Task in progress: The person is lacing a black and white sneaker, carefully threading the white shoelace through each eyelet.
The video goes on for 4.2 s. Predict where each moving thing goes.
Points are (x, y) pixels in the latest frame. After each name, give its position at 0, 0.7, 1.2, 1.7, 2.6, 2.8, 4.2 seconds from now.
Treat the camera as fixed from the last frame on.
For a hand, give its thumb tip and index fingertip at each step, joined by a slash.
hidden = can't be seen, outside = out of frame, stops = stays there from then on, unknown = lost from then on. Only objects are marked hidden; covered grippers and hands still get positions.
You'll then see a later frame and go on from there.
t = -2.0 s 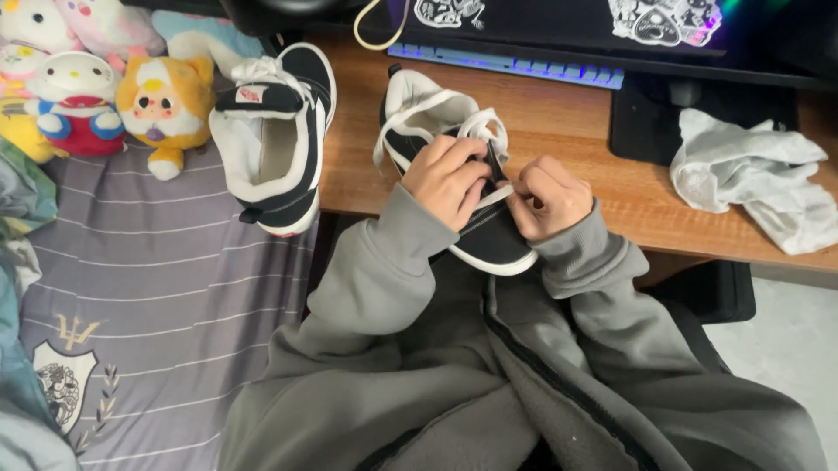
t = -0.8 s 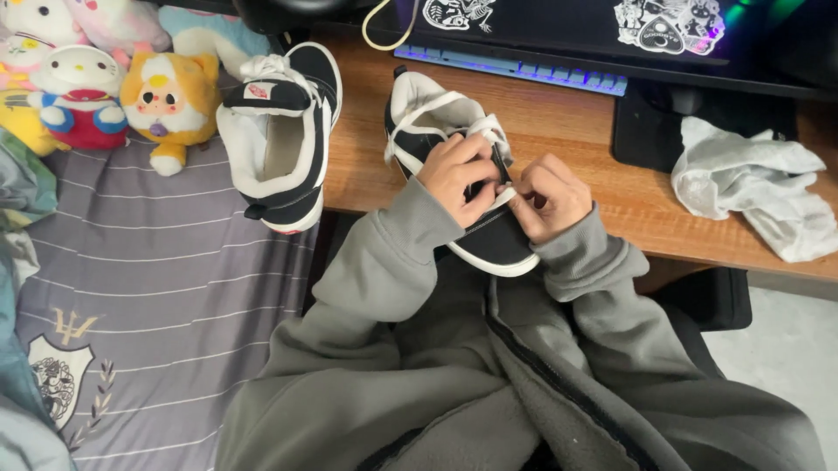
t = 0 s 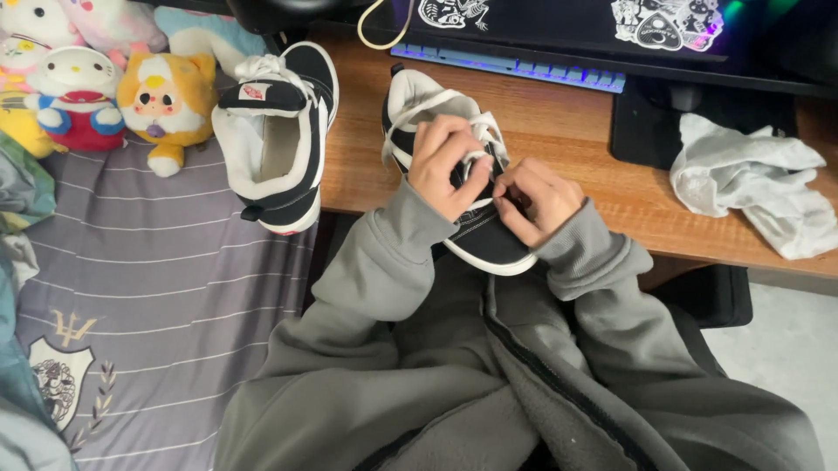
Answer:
white shoelace: (482, 144) (481, 147) (531, 157) (553, 170) (504, 182) (523, 175) (548, 232)
left hand: (489, 155)/(476, 159) (464, 140)/(461, 138) (496, 178)/(472, 175) (478, 195)/(455, 203) (386, 167)/(405, 143) (379, 165)/(387, 131) (495, 272)/(499, 262)
right hand: (494, 198)/(497, 189) (500, 180)/(512, 152) (574, 136)/(595, 129) (700, 114)/(728, 92) (512, 203)/(507, 173) (557, 194)/(551, 185) (601, 194)/(588, 206)

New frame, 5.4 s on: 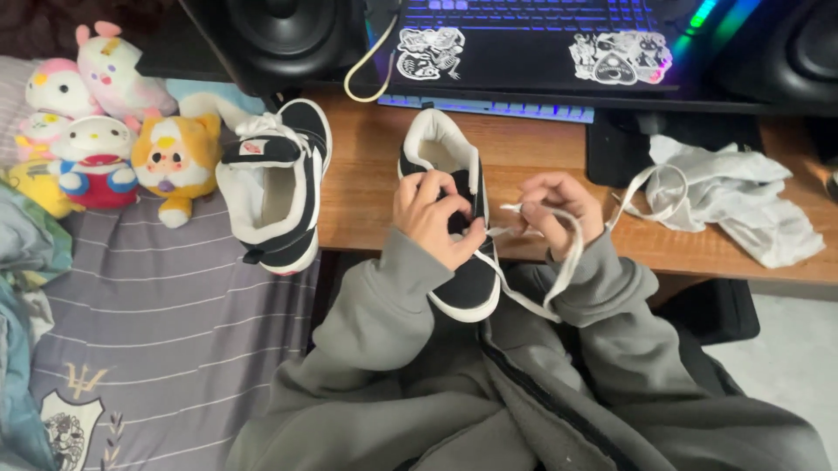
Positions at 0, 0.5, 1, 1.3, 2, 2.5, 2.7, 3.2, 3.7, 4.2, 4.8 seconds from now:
white shoelace: (537, 255) (526, 255) (527, 255) (522, 256) (519, 253) (515, 250) (504, 258) (490, 248) (478, 241) stops
left hand: (480, 222)/(463, 223) (479, 227)/(460, 226) (477, 227)/(462, 231) (479, 215)/(464, 222) (475, 212)/(467, 216) (468, 217)/(470, 208) (468, 216)/(466, 210) (433, 210)/(429, 218) (414, 189)/(421, 171) (449, 202)/(446, 202) (468, 205)/(462, 198)
right hand: (523, 207)/(525, 189) (509, 194)/(504, 193) (498, 206)/(500, 199) (490, 208)/(490, 200) (480, 213)/(491, 204) (481, 205)/(485, 194) (485, 211)/(459, 189) (498, 203)/(467, 195) (505, 201)/(468, 195) stops

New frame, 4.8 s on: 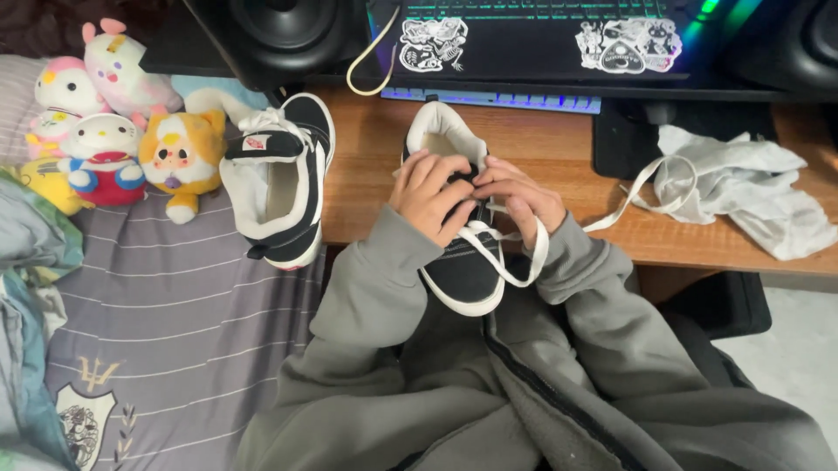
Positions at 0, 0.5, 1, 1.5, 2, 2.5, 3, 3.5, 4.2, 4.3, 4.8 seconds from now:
black and white sneaker: (454, 207) (453, 210) (452, 209) (452, 208) (452, 209) (453, 208) (452, 210) (471, 208) (464, 206) stops
white shoelace: (488, 239) (478, 220) (482, 225) (476, 210) (473, 210) (474, 210) (477, 220) (516, 210) (546, 231) (542, 239) (504, 237)
left hand: (471, 201)/(465, 194) (416, 166)/(418, 152) (462, 193)/(455, 189) (400, 146)/(394, 149) (380, 131)/(376, 134) (397, 140)/(400, 128) (431, 200)/(437, 172) (457, 203)/(462, 191) (529, 253)/(537, 208) (535, 275)/(543, 208) (465, 255)/(462, 256)
right hand: (514, 197)/(477, 195) (510, 195)/(473, 193) (506, 201)/(473, 195) (481, 203)/(473, 195) (487, 204)/(475, 195) (481, 208)/(476, 196) (524, 206)/(528, 193) (638, 189)/(641, 178) (669, 210)/(710, 197) (588, 255)/(604, 245) (579, 252)/(586, 229)

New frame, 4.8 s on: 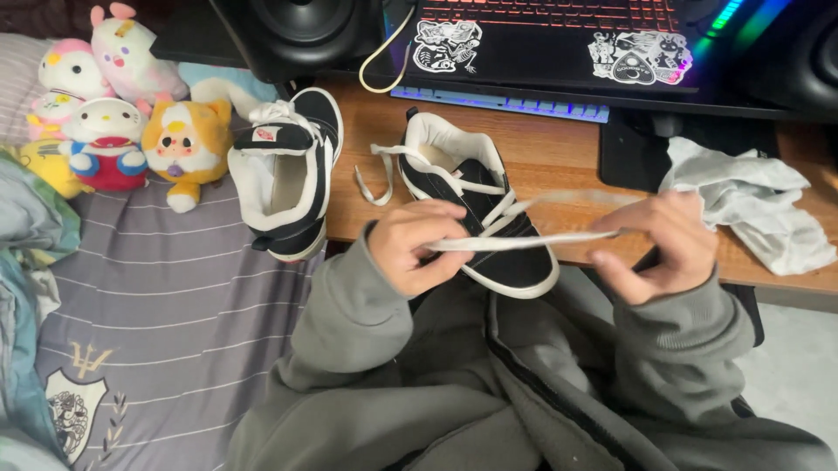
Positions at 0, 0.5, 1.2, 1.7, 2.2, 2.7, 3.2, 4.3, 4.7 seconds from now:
white shoelace: (517, 235) (511, 208) (511, 224) (506, 204) (507, 204) (508, 204) (510, 207) (508, 211) (505, 234)
left hand: (475, 252)/(472, 253) (469, 223)/(469, 227) (490, 239)/(485, 250) (474, 225)/(470, 213) (497, 241)/(486, 231) (494, 239)/(485, 235) (479, 239)/(474, 229) (473, 236)/(476, 229) (485, 245)/(479, 239)
right hand: (587, 254)/(594, 232) (593, 182)/(602, 147) (519, 239)/(523, 201) (515, 217)/(508, 202) (508, 221)/(509, 214) (509, 220)/(509, 213) (485, 241)/(485, 239) (481, 244)/(486, 247) (505, 260)/(525, 235)

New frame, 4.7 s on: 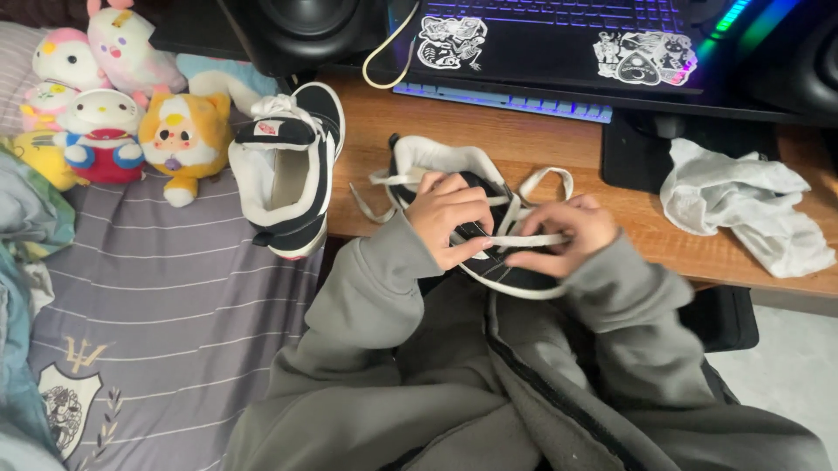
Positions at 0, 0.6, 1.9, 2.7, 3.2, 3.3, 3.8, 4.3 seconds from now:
black and white sneaker: (474, 216) (491, 232) (492, 228) (491, 224) stops
white shoelace: (512, 230) (514, 242) (499, 241) (519, 220) (487, 228) (488, 225) (499, 226) (529, 205)
left hand: (490, 241)/(484, 235) (478, 242)/(478, 239) (482, 256)/(483, 236) (483, 248)/(475, 233) (480, 244)/(473, 227) (481, 245)/(472, 227) (481, 248)/(473, 224) (475, 240)/(468, 221)
right hand: (509, 256)/(530, 232) (558, 182)/(564, 205) (511, 227)/(513, 225) (621, 171)/(631, 150) (484, 225)/(487, 220) (480, 226)/(488, 215) (508, 215)/(517, 212) (694, 150)/(694, 159)

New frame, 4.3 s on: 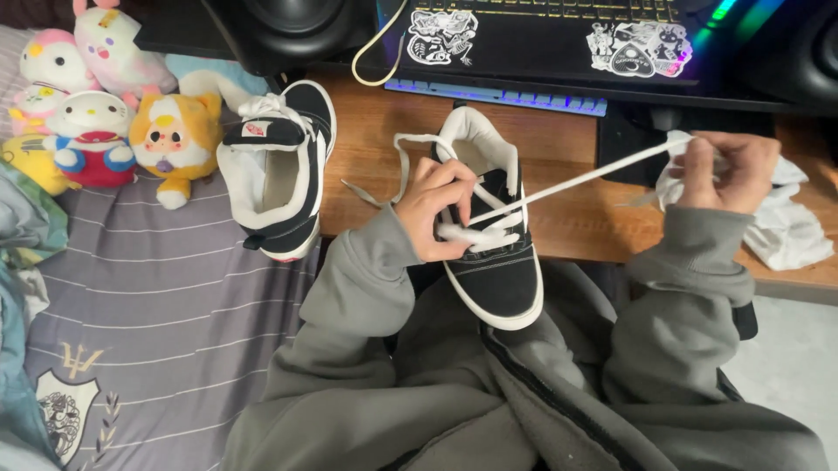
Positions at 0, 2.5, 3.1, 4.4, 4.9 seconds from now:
black and white sneaker: (486, 217) (477, 212) (477, 212) (476, 217) (467, 214)
white shoelace: (524, 203) (537, 280) (525, 276) (512, 252) (514, 245)
left hand: (469, 239)/(461, 221) (505, 272)/(519, 271) (502, 216)/(519, 209) (501, 208)/(483, 210) (496, 195)/(481, 198)
right hand: (690, 143)/(690, 153) (790, 250)/(791, 276) (634, 197)/(624, 196) (507, 198)/(518, 188) (502, 194)/(513, 185)

